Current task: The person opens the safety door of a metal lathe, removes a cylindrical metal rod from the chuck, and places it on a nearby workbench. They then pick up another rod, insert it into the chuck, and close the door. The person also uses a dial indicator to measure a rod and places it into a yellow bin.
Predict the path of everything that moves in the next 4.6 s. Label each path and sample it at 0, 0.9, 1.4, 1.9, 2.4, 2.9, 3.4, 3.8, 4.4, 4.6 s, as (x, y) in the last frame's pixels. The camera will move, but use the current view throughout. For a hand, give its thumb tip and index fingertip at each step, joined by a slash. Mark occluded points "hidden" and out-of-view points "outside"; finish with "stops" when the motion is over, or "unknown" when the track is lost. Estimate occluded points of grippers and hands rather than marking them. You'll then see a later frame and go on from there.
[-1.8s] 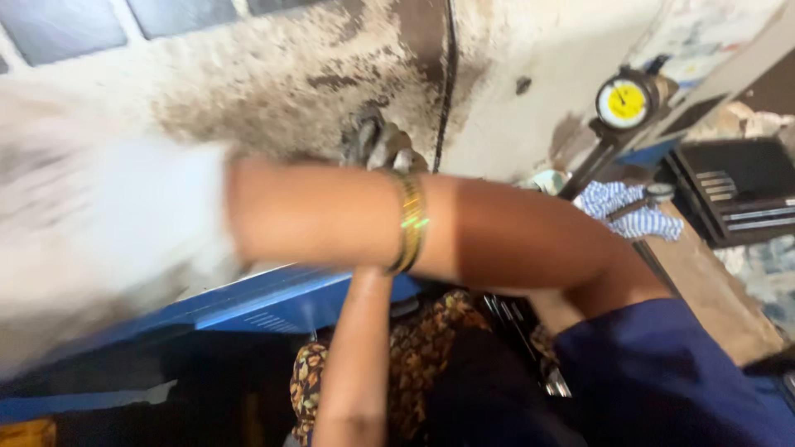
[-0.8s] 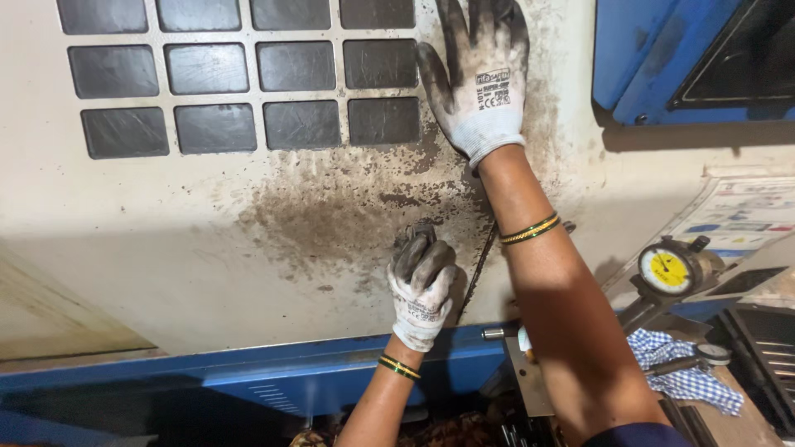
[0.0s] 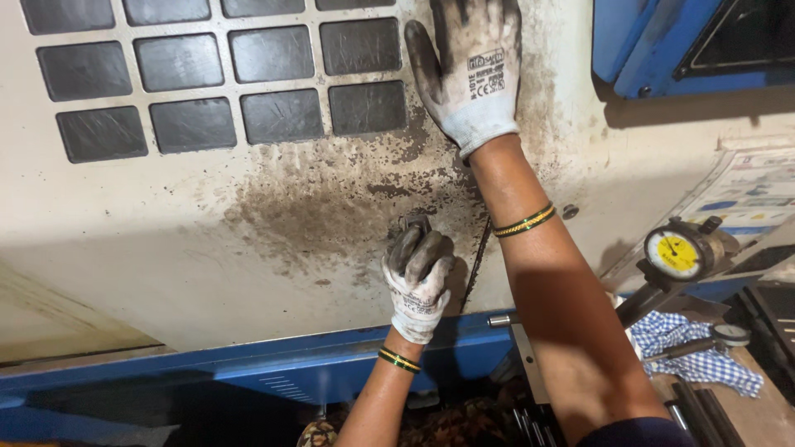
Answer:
right hand: (412, 27)/outside (417, 56)/(429, 38) unknown

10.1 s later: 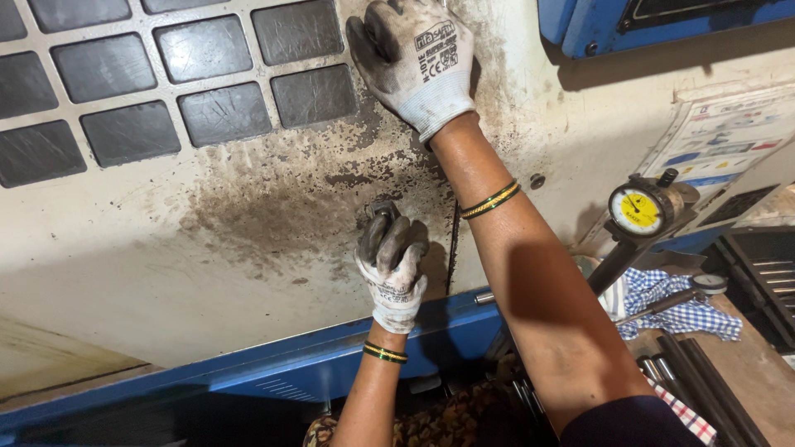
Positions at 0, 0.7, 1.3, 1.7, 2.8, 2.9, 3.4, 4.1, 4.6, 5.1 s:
left hand: (419, 261)/(423, 248) (426, 261)/(426, 250) (440, 259)/(441, 248) (433, 255)/(441, 250) (431, 255)/(435, 253) (430, 253)/(437, 250) (431, 251)/(406, 236) (418, 256)/(421, 262) (405, 263)/(412, 246) (406, 263)/(415, 253)
right hand: (349, 22)/(378, 40) (357, 18)/(384, 40) (381, 16)/(405, 36) (380, 12)/(404, 30) (373, 19)/(396, 34) (373, 20)/(396, 35) (375, 16)/(396, 31) (378, 32)/(384, 19) (368, 36)/(379, 18) (368, 30)/(385, 31)

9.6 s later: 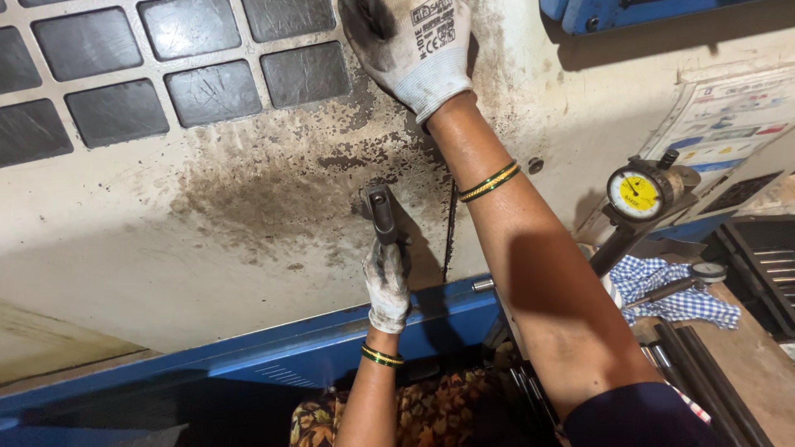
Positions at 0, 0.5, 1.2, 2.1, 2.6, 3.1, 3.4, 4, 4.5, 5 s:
right hand: (348, 12)/(362, 4) (348, 11)/outside outside/(362, 12) outside/(360, 17) outside/(369, 24) (340, 3)/(364, 17) stops

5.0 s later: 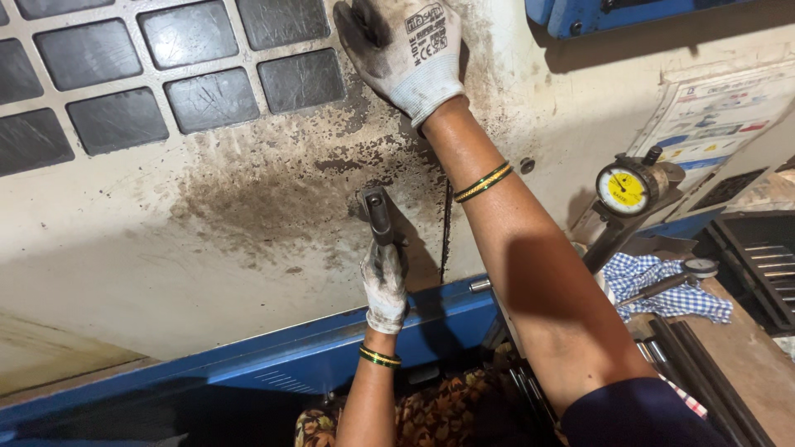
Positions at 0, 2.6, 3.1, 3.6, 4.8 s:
left hand: (394, 245)/(405, 244) (389, 245)/(398, 242) (394, 243)/(403, 242) (410, 235)/(407, 219) (408, 242)/(401, 229)

